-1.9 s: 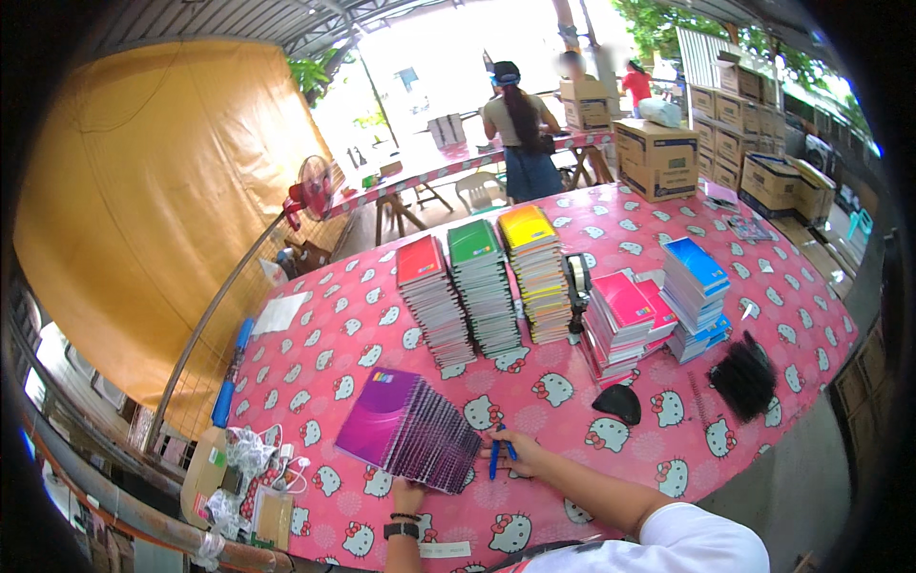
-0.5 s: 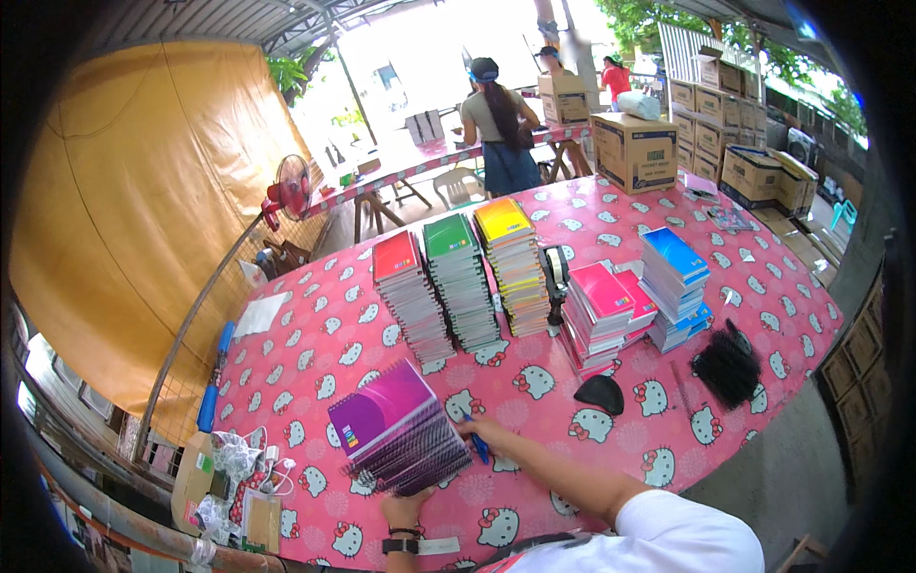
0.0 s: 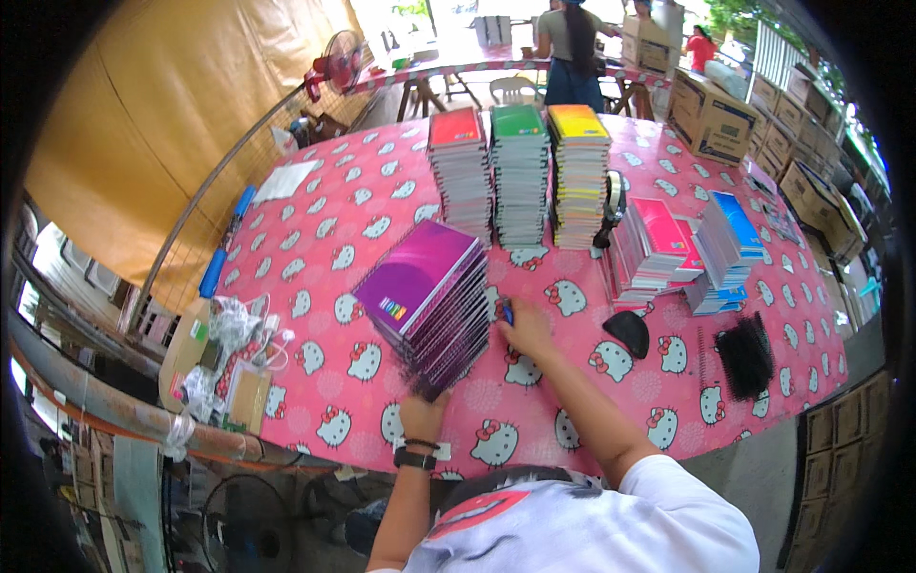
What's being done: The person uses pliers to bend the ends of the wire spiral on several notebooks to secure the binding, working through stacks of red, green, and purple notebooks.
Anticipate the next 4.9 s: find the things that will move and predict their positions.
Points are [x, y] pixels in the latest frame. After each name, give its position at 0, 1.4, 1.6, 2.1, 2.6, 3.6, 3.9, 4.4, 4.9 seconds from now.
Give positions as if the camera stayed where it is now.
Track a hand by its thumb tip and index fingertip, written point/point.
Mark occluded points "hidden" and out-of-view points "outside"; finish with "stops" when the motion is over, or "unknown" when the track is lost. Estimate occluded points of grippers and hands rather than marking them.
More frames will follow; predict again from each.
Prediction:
blue-handled pliers: [508, 312] [540, 340] [540, 340] [540, 340] [540, 340] [529, 346] [537, 344] [545, 367] [503, 378]
left hand: [449, 390]/[435, 383] [344, 309]/[375, 290] [347, 316]/[383, 287] [348, 318]/[388, 301] [345, 312]/[383, 291] [420, 404]/[394, 372] [453, 397]/[418, 373] [444, 385]/[413, 372] [443, 390]/[419, 379]
right hand: [501, 324]/[510, 302] [451, 326]/[486, 264] [449, 342]/[473, 278] [446, 355]/[472, 280] [476, 298]/[480, 267] [528, 371]/[548, 333] [541, 361]/[550, 332] [548, 378]/[538, 363] [497, 405]/[493, 378]

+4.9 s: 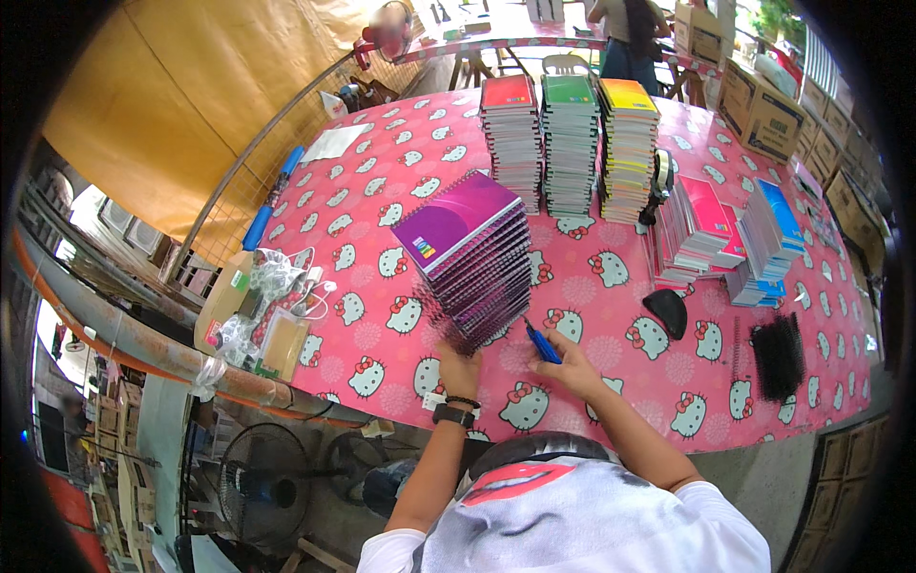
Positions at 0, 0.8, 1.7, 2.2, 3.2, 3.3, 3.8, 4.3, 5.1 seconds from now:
blue-handled pliers: [541, 341] [509, 298] [514, 304] [509, 308] [516, 315] [516, 315] [508, 322] [515, 322] [521, 327]
bunch of black spiral wire clippings: hidden hidden hidden hidden [438, 317] [435, 316] [443, 334] [452, 337] [443, 341]
left hand: [480, 352]/[457, 339] [483, 321]/[452, 292] [463, 312]/[446, 301] [462, 318]/[446, 309] [444, 318]/[429, 307] [439, 316]/[428, 305] [470, 319]/[457, 309] [478, 326]/[463, 320] [468, 330]/[454, 324]
right hand: [532, 369]/[531, 342] [528, 321]/[531, 278] [532, 320]/[535, 288] [529, 322]/[532, 293] [536, 334]/[534, 299] [535, 335]/[535, 300] [528, 343]/[528, 312] [532, 342]/[535, 316] [536, 351]/[536, 322]

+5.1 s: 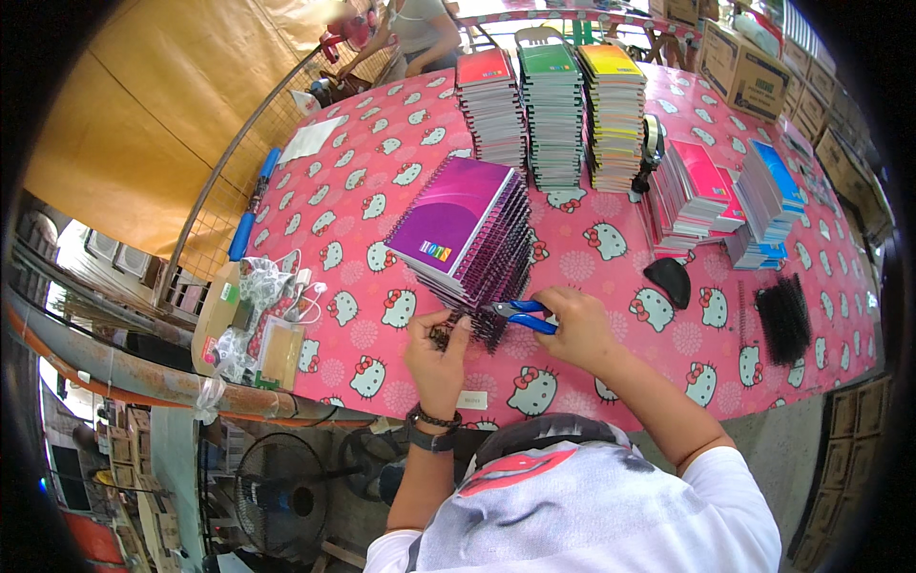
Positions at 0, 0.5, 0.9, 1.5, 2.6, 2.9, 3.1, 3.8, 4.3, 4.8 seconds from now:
bunch of black spiral wire clippings: [439, 335] [444, 331] [453, 332] [454, 332] [462, 337] [457, 338] [449, 338] [461, 336] stops
left hand: [464, 320]/[449, 316] [457, 317]/[442, 312] [472, 322]/[453, 311] [481, 324]/[457, 312] [485, 328]/[468, 322] [481, 328]/[465, 325] [475, 328]/[460, 326] [485, 330]/[469, 325] [486, 331]/[471, 327] [490, 335]/[471, 326]

